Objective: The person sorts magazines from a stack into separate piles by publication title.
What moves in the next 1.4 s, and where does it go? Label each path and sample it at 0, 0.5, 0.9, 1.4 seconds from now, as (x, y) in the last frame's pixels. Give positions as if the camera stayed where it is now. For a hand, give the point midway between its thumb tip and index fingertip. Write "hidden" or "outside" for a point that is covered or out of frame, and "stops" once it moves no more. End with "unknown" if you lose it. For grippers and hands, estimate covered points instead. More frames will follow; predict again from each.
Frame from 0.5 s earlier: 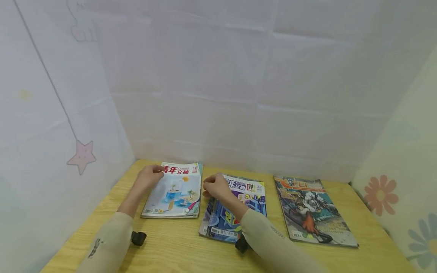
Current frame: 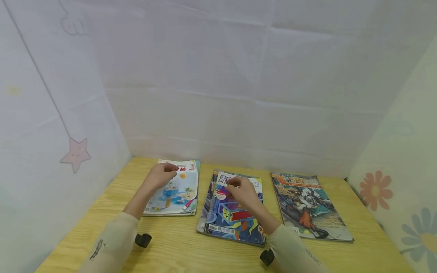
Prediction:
left hand: (171, 170) (192, 181) (202, 188) (205, 195)
right hand: (220, 185) (243, 192) (251, 197) (254, 200)

